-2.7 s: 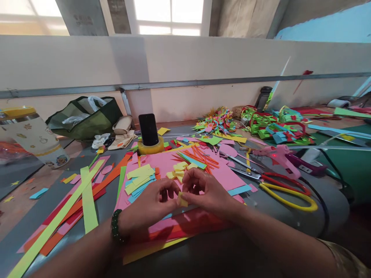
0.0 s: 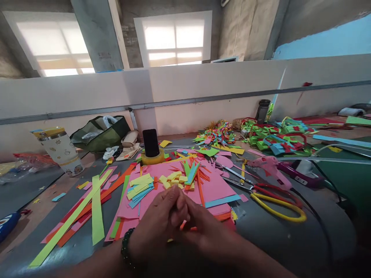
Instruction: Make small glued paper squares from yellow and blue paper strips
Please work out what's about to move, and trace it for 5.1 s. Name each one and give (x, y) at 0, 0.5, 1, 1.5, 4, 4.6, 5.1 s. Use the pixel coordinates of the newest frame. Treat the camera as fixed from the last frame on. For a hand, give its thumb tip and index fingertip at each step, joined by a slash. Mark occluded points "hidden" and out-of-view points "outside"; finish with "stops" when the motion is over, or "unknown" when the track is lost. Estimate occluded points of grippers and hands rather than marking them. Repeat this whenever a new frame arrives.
folded yellow paper square: hidden (196, 216) (196, 212) (184, 193) hidden hidden hidden
left hand: (183, 187)/(180, 210) (178, 213)/(182, 176) (212, 236)/(199, 195) (191, 199)/(188, 194) (194, 163)/(195, 157) outside (161, 194)/(157, 179)
right hand: (174, 230)/(168, 207) (209, 200)/(209, 212) (208, 178)/(205, 187) (222, 188)/(218, 195) unknown

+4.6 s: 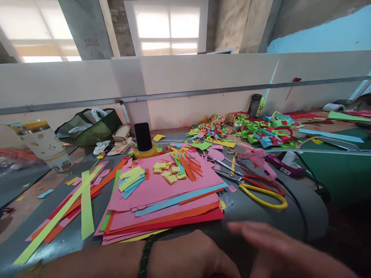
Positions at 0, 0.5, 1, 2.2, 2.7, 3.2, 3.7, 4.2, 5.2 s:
bunch of short yellow paper strips: (131, 178) (135, 176) (137, 174) (135, 174) (134, 168) (130, 166) (124, 166) stops
left hand: outside (155, 188)/(151, 173) (141, 185)/(143, 167) (136, 178)/(134, 176) (136, 172)/(131, 174) (139, 165)/(132, 170) (135, 163)/(133, 168) (134, 162)/(138, 165) (137, 166)/(132, 171)

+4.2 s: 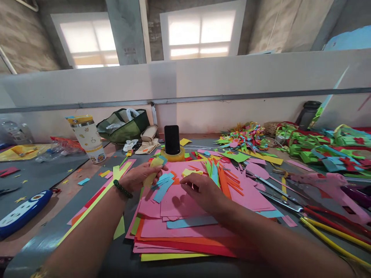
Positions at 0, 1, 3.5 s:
pink hot glue gun: (330, 187) (330, 187) (229, 207)
bunch of short yellow paper strips: (152, 171) (153, 172) (159, 181)
short blue paper strip: hidden (181, 195) (193, 213)
left hand: (165, 168)/(167, 171) (167, 172)/(160, 176) (183, 216)/(183, 227)
right hand: (184, 184)/(180, 185) (190, 189)/(196, 196) (222, 216)/(249, 233)

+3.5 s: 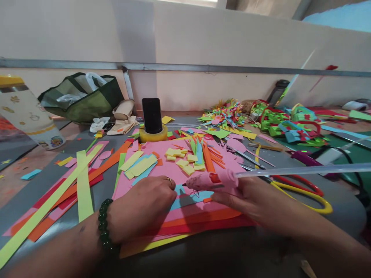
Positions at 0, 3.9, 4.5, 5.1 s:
pink hot glue gun: (216, 181) (340, 161) stops
short blue paper strip: (180, 192) (175, 165) (181, 165) (177, 167)
left hand: (169, 198)/(169, 208) (169, 167)/(170, 174) (181, 179)/(181, 170) (175, 159)/(171, 170)
right hand: (212, 194)/(237, 205) (269, 189)/(267, 195) (182, 160)/(184, 174) (186, 172)/(180, 168)

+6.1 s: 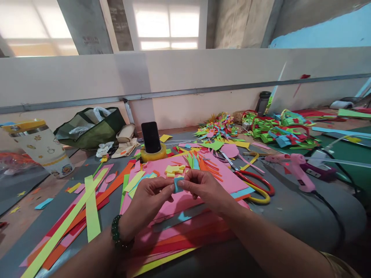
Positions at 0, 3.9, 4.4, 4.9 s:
short blue paper strip: (179, 185) (169, 177) stops
short blue paper strip: hidden (148, 187) (149, 182) (147, 180)
left hand: (179, 185)/(185, 188) (147, 181)/(144, 186) (136, 194)/(140, 201) (146, 176)/(137, 182)

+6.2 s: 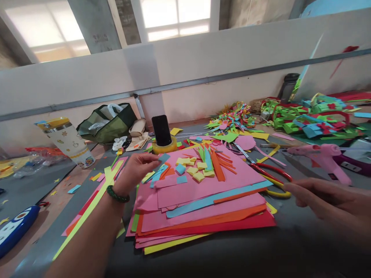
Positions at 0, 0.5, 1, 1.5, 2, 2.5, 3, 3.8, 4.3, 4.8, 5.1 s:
pink hot glue gun: (323, 156) (323, 156) (323, 156) (323, 156) (323, 156) (323, 156) (323, 156) (323, 156) (270, 172) (228, 186) (215, 183)
short blue paper strip: (163, 159) (201, 186) (195, 189) (192, 191) (198, 191) (198, 189) (198, 198) (181, 181) stops
left hand: (163, 162)/(162, 163) (186, 186)/(196, 175) (195, 194)/(190, 193) (191, 187)/(194, 185) (198, 187)/(194, 196) (203, 192)/(199, 193) (198, 200)/(193, 189) (178, 200)/(184, 207) (179, 201)/(181, 214) (178, 202)/(176, 211) (177, 202)/(175, 210)
right hand: (279, 188)/(279, 190) (203, 184)/(205, 195) (201, 182)/(203, 188) (191, 206)/(187, 188) (198, 186)/(201, 194) (197, 186)/(202, 197) (200, 194)/(210, 207) unknown

